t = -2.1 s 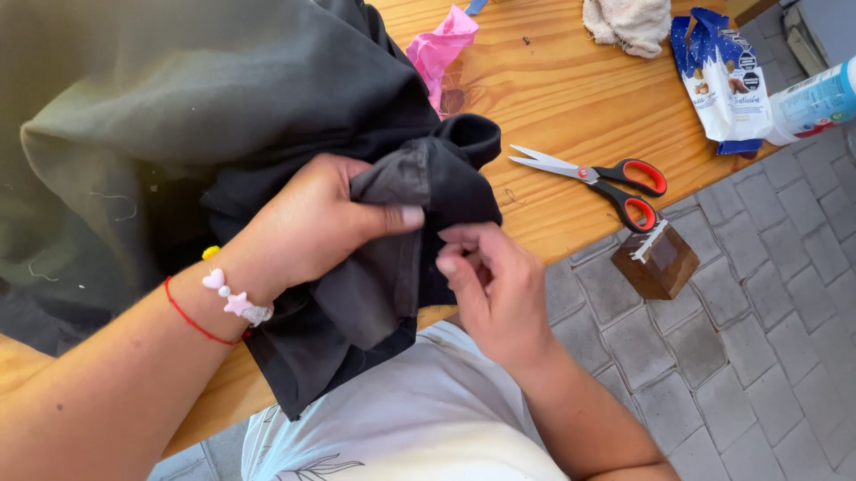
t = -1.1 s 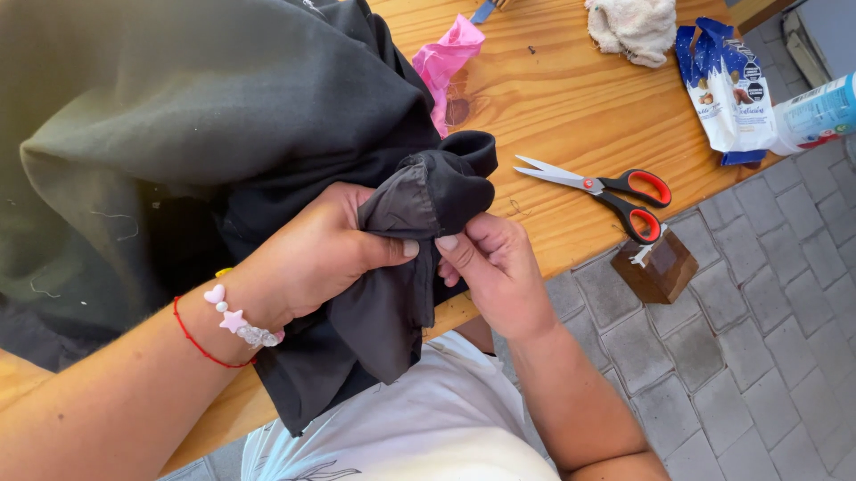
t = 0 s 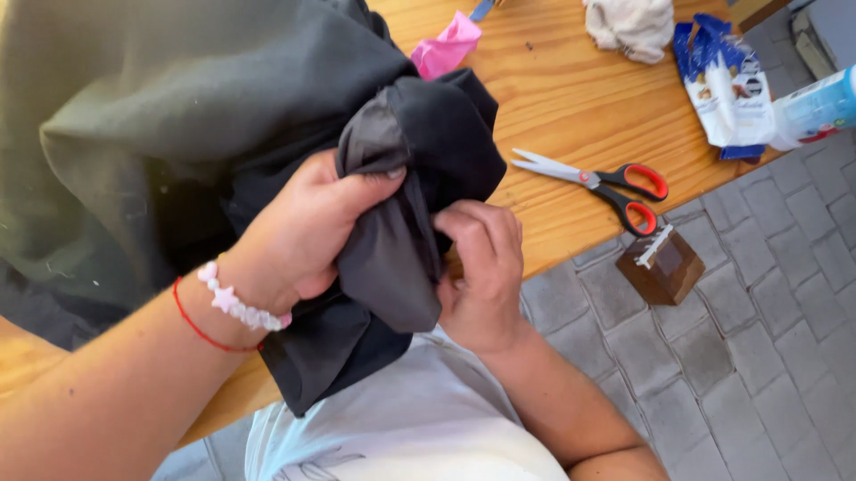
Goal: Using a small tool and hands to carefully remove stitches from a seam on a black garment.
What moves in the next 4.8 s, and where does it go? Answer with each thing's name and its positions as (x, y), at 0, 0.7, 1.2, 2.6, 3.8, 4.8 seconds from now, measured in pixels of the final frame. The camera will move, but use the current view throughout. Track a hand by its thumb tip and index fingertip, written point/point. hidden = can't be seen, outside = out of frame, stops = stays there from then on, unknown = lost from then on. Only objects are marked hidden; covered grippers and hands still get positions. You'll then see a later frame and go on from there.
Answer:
black garment: (254, 160) (249, 246) (293, 129) (504, 180) (427, 190) (90, 50)
left hand: (398, 173)/(397, 185) (311, 79)/(319, 44) outside unknown
right hand: (454, 266)/(435, 222) (441, 209)/(485, 192) (598, 21)/(590, 3) (394, 174)/(348, 173) (402, 119)/(387, 123) (489, 198)/(477, 204)

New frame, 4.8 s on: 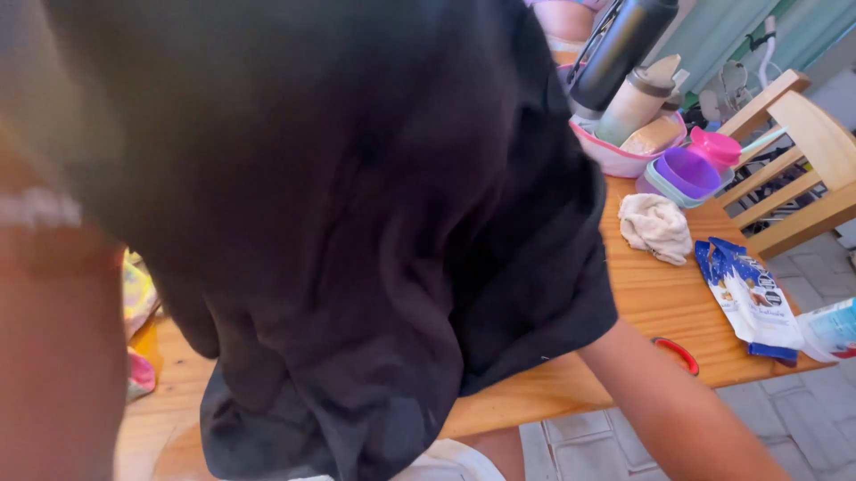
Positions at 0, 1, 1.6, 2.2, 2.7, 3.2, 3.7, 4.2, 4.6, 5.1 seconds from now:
black garment: (341, 214) (376, 325) (384, 324) (397, 340) (413, 301) (382, 350) (367, 350) (367, 343) (367, 340) (370, 333)
left hand: (335, 229)/(379, 231) (368, 391)/(358, 408) (444, 463)/(403, 460) (364, 350)/(365, 343) (265, 222)/(280, 204) (330, 338)/(354, 280) (375, 327)/(380, 350) (383, 331)/(387, 352) (410, 350)/(388, 367) (410, 357)/(415, 376)
right hand: (536, 347)/(526, 351) (560, 340)/(580, 346) (527, 323)/(515, 313) (615, 265)/(602, 276) (673, 236)/(657, 249) (441, 316)/(446, 290) (419, 310)/(420, 330) (420, 311)/(426, 336) (415, 344)/(418, 340) (424, 339)/(430, 357)

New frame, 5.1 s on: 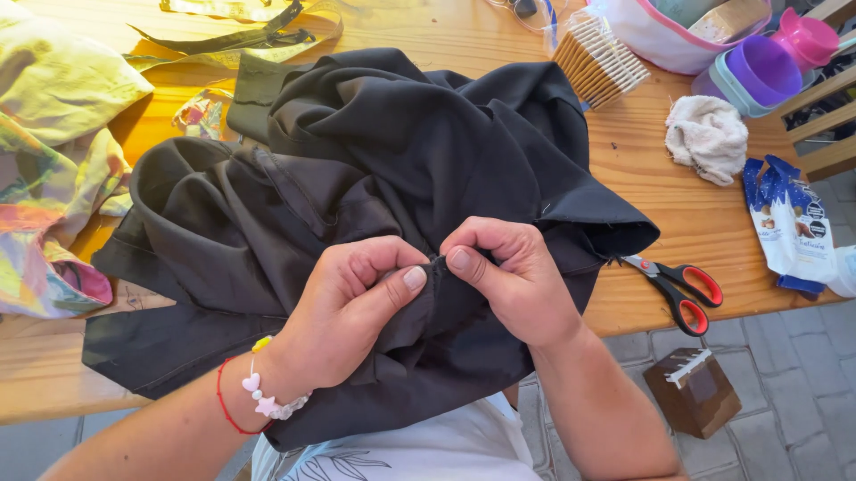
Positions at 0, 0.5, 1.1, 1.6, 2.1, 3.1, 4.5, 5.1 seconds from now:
left hand: (425, 271)/(430, 293) (431, 275)/(423, 293) (425, 279)/(430, 294) (422, 275)/(421, 287) (401, 290)/(430, 303) (341, 261)/(317, 297) (362, 281)/(350, 301) (436, 284)/(450, 225)
right hand: (444, 250)/(448, 272) (440, 255)/(446, 275) (444, 254)/(451, 274) (442, 263)/(449, 275) (446, 243)/(446, 248) (578, 188)/(582, 209) (554, 240)/(545, 250) (533, 249)/(522, 250)

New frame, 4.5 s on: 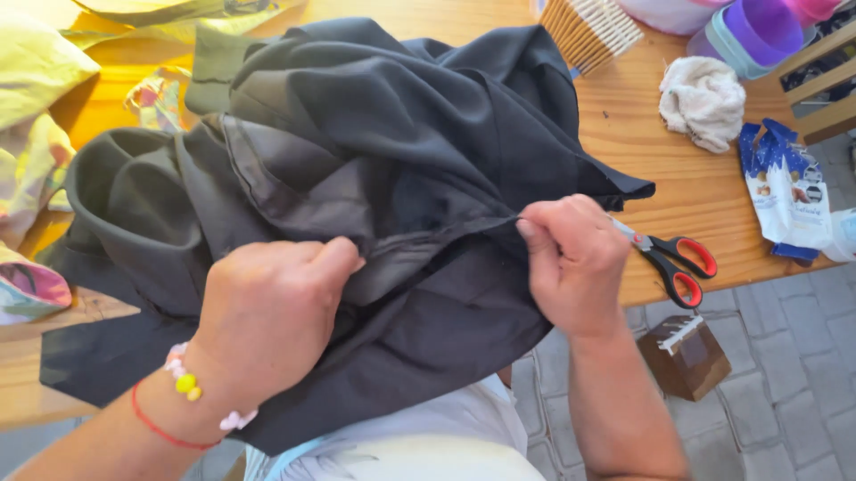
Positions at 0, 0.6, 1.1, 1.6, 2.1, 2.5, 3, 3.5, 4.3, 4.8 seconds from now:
black garment: (341, 227) (331, 223) (337, 220) (335, 229) (340, 233) (339, 235) (347, 206) (389, 194) (403, 198) (415, 194)
left hand: (338, 262)/(325, 283) (414, 262)/(425, 198) (422, 254)/(407, 277) (425, 225)/(434, 229) (383, 194)/(406, 224) (400, 202)/(421, 228) (465, 275)/(449, 276) (495, 214)/(495, 170) (603, 144)/(601, 154) (582, 231)/(565, 238)
right hand: (541, 210)/(532, 222) (517, 221)/(506, 222) (577, 194)/(565, 200) (536, 150)/(510, 126) (550, 184)/(528, 117) (509, 209)/(486, 182) (437, 275)/(446, 228) (421, 302)/(398, 276) (595, 191)/(642, 137) (682, 144)/(668, 152)

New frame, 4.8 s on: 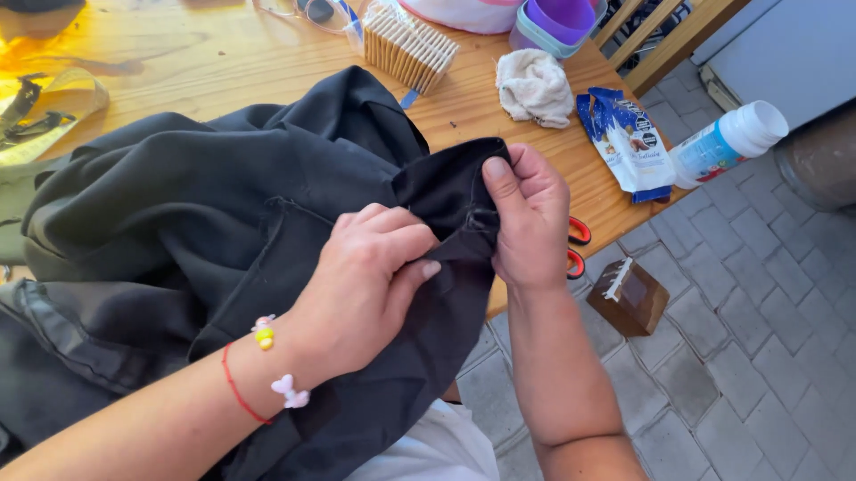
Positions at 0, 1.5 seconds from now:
black garment: (254, 287) (221, 293)
left hand: (432, 266)/(418, 278) (378, 280)/(371, 308)
right hand: (490, 161)/(485, 169) (425, 251)/(421, 262)

